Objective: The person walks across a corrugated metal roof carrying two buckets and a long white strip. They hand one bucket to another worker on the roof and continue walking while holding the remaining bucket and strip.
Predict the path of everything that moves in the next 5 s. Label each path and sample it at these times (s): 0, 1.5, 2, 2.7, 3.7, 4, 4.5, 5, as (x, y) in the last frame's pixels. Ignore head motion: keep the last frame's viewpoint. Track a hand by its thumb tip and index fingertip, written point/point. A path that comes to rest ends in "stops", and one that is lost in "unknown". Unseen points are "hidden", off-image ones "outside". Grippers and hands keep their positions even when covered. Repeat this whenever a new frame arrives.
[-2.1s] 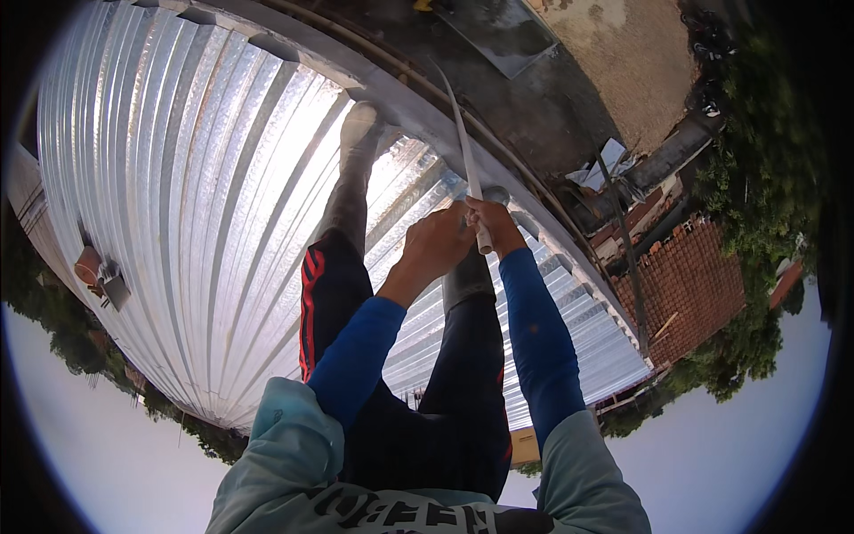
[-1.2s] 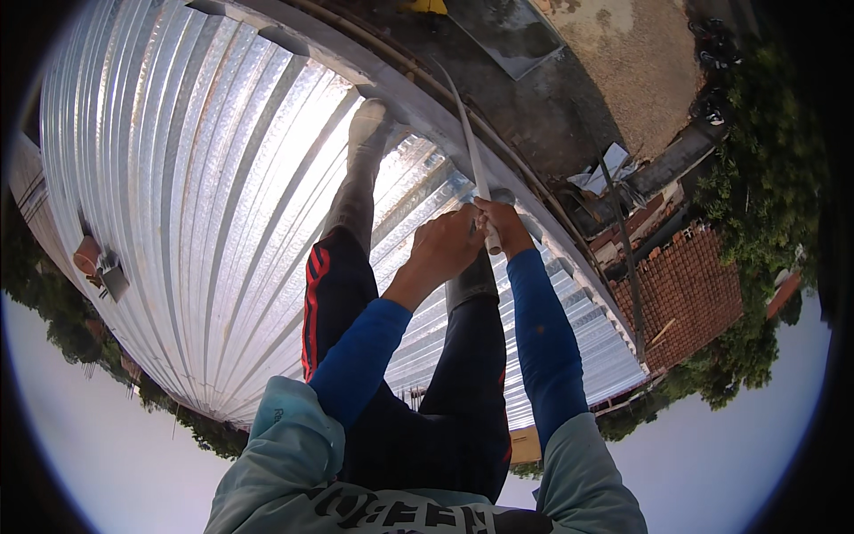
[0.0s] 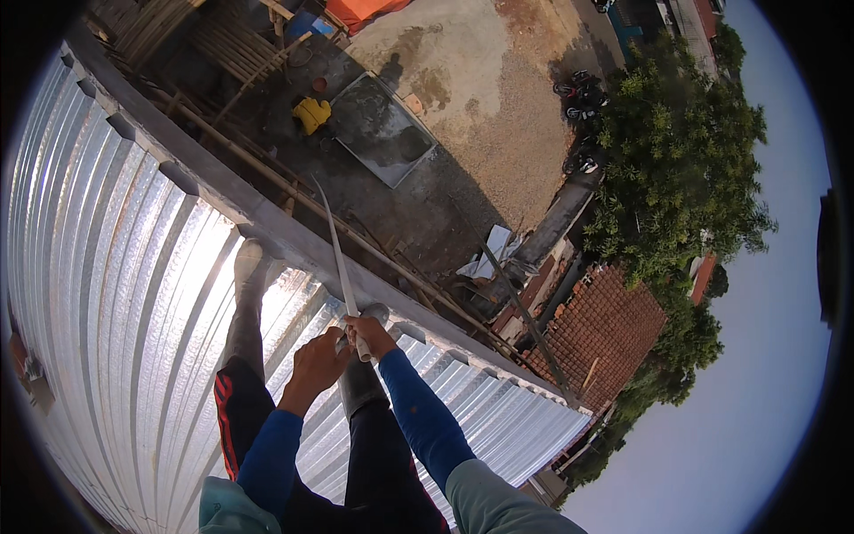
long white pole with hook: (342, 270) (324, 255) (313, 250) (334, 301) (452, 446) (489, 471) (470, 482) (471, 481)
tan-rimmed bucket of mortar: hidden hidden hidden hidden hidden hidden (338, 289) (353, 270)
left hand: (350, 349)/(337, 340) (349, 349)/(339, 334) (342, 343)/(332, 327) (355, 325)/(354, 346) outside (436, 440)/(451, 448) (445, 407)/(448, 420) outside
right hand: (344, 315)/(348, 327) (332, 282)/(335, 291) (319, 276)/(324, 286) (361, 388)/(367, 394) (416, 397)/(421, 404) (462, 455)/(467, 459) outside (426, 408)/(430, 414)

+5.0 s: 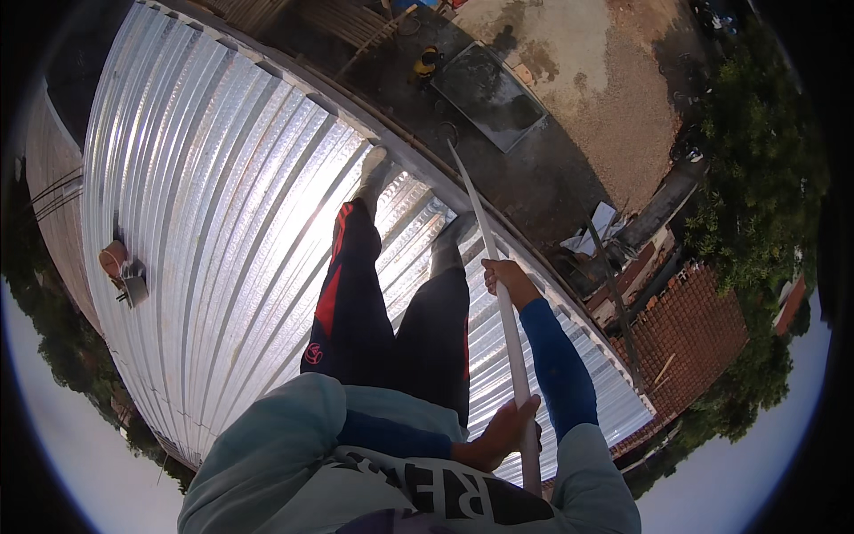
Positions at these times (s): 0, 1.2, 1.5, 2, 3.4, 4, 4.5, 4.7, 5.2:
long white pole with hook: (508, 320) (510, 316) (520, 308) (492, 319) (413, 376) (373, 314) (352, 284) (351, 280) (421, 269)
tan-rimmed bucket of mortar: (447, 133) (429, 163) (426, 161) (431, 140) (364, 255) (279, 269) (282, 279) (287, 281) (290, 283)
left hand: (538, 396)/(535, 410) (500, 352)/(507, 375) (426, 290)/(433, 305) (491, 243)/(492, 261) (404, 280)/(397, 282) (297, 283)/(299, 276) (298, 297)/(297, 293) (298, 298)/(305, 300) (293, 298)/(304, 303)
right hand: (488, 262)/(491, 271) (475, 253)/(479, 257) (482, 240)/(485, 244) (487, 455)/(488, 457) (426, 420)/(438, 381) (367, 326)/(372, 291) (345, 292)/(352, 259) (346, 291)/(352, 258) (410, 274)/(418, 240)

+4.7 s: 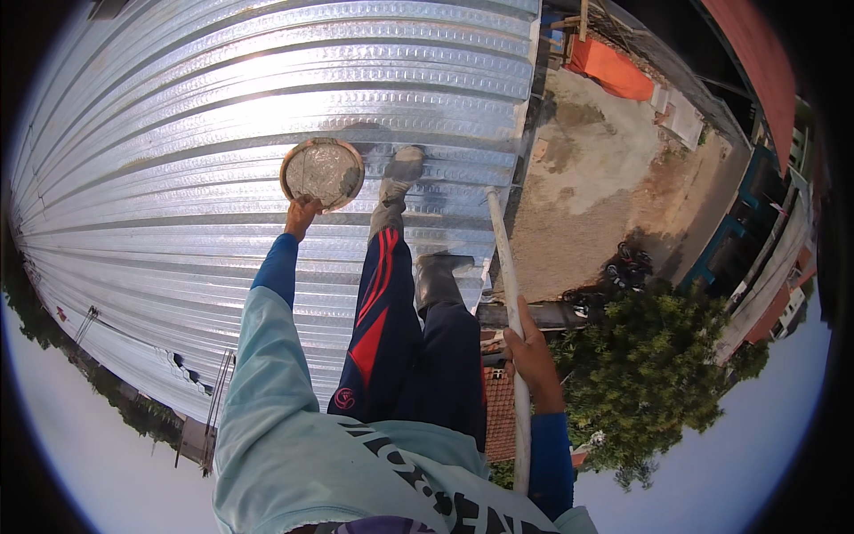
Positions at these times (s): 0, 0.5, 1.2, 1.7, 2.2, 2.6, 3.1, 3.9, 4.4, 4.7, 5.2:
long white pole with hook: (515, 323) (539, 340) (552, 354) (530, 346) (535, 350) (516, 347) (499, 360) (502, 357) (513, 328) (512, 268) (525, 241)
left hand: (316, 203)/(317, 208) (307, 196)/(310, 209) (354, 228)/(340, 221) (496, 460)/(488, 477) (468, 468)/(457, 478) (495, 389)/(489, 390) (495, 375)/(488, 371) (506, 340)/(500, 336) (518, 315)/(510, 310) (516, 270)/(510, 268) (534, 291)/(531, 284)
right hand: (511, 334)/(523, 301) (534, 340)/(545, 314) (551, 327)/(560, 311) (523, 311)/(540, 303) (530, 335)/(538, 330) (479, 433)/(465, 421) (475, 419)/(473, 413) (506, 378)/(501, 373) (520, 306)/(517, 307) (515, 251)/(514, 257) (520, 237)/(518, 242)

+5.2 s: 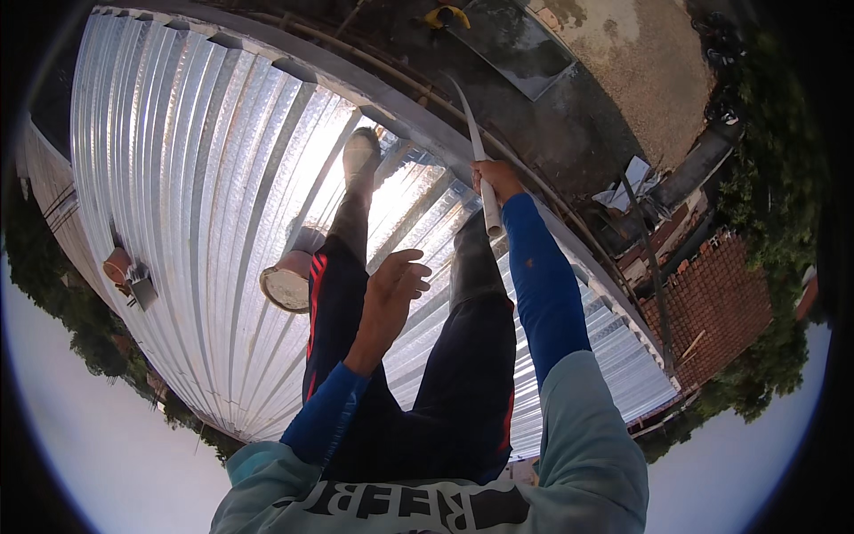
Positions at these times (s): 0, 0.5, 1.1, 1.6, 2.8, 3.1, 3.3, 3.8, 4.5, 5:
long white pole with hook: (480, 160) (468, 162) (454, 139) (464, 137) (534, 374) (570, 414) (576, 417) (543, 407) (546, 415) (542, 433)
pink bucket of mortar: hidden hidden hidden hidden (440, 93) (424, 116) (431, 124) (471, 118) (489, 122) (480, 181)
left hand: (416, 269)/(422, 256) (450, 252)/(447, 243) (434, 226)/(442, 221) (429, 229)/(437, 230) (560, 530)/(559, 527) (528, 328)/(540, 343) (541, 268)/(555, 282) (554, 359)/(552, 378) (544, 288)/(549, 320) (565, 466)/(558, 471)
right hand: (471, 164)/(472, 172) (465, 171)/(465, 179) (445, 153)/(452, 162) (461, 162)/(466, 170) (511, 275)/(513, 284) (548, 390)/(552, 396) (558, 469)/(559, 473) (573, 473)/(557, 469) outside (535, 309)/(523, 320)

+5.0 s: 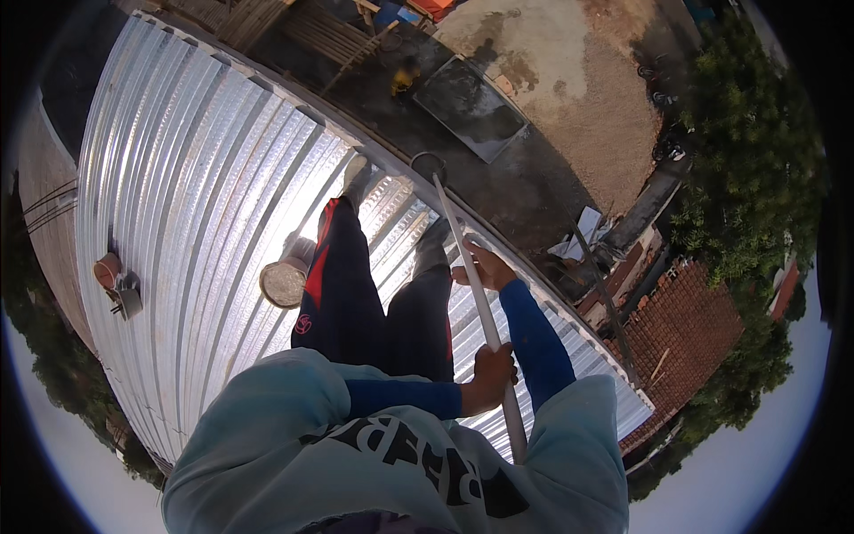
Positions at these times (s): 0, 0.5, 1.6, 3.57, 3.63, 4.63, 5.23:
long white pole with hook: (483, 310) (500, 292) (468, 381) (346, 450) (342, 456) (348, 432) (392, 346)
pink bucket of mortar: (428, 168) (422, 165) (410, 209) (340, 310) stops
left hand: (509, 339)/(505, 347) (466, 299)/(478, 319) (456, 330)/(455, 341) (361, 379)/(358, 391) (355, 372)/(350, 380) (351, 357)/(344, 351) (354, 392)/(353, 385)
right hand: (469, 250)/(464, 265) (458, 234)/(458, 238) outside (347, 520)/(355, 522) (350, 518)/(358, 521) (359, 464)/(361, 466) (390, 378)/(395, 380)

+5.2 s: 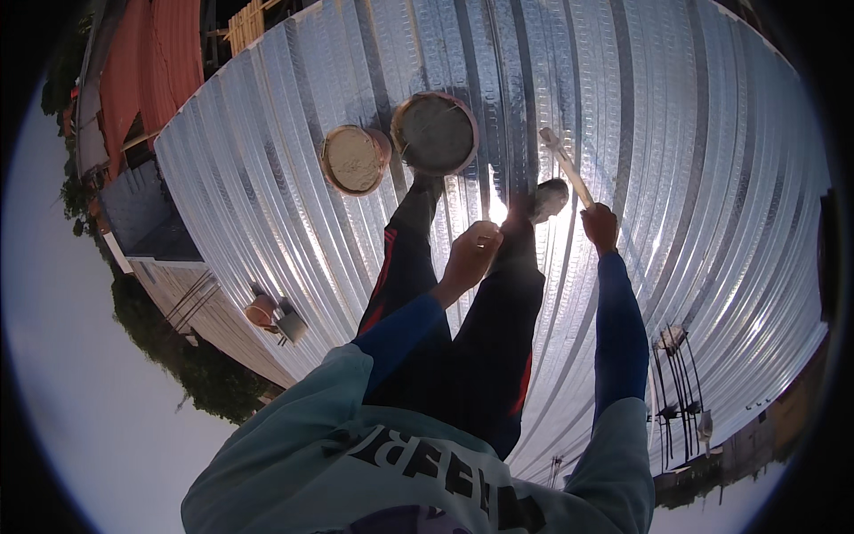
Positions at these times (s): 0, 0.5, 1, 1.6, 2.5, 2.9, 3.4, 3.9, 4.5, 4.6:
long white pole with hook: (576, 183) (606, 166) (627, 259) stops
tan-rimmed bucket of mortar: (355, 159) (355, 159) (358, 162) (329, 187) (269, 278) (432, 332) (549, 431) (538, 442) (549, 457) (547, 461)
pink bucket of mortar: (435, 133) (435, 133) (438, 131) (466, 243) (379, 354) (351, 358) (380, 362) (423, 410) (457, 435) (458, 433)
left hand: (498, 236)/(495, 228) (343, 142)/(330, 124) (349, 188)/(343, 186) (317, 213)/(314, 215) (300, 267)/(281, 276) (457, 323)/(433, 328) (580, 433)/(566, 435) (567, 446)/(559, 450) (560, 458)/(555, 458) (559, 461)/(555, 462)
right hand: (581, 210)/(591, 211) (587, 176)/(601, 192) (430, 126)/(421, 131) (449, 291)/(445, 296) (371, 377)/(378, 376) (338, 391)/(339, 380) (365, 386)/(362, 374) (403, 429)/(404, 425) (440, 450)/(444, 448) (444, 447)/(448, 446)

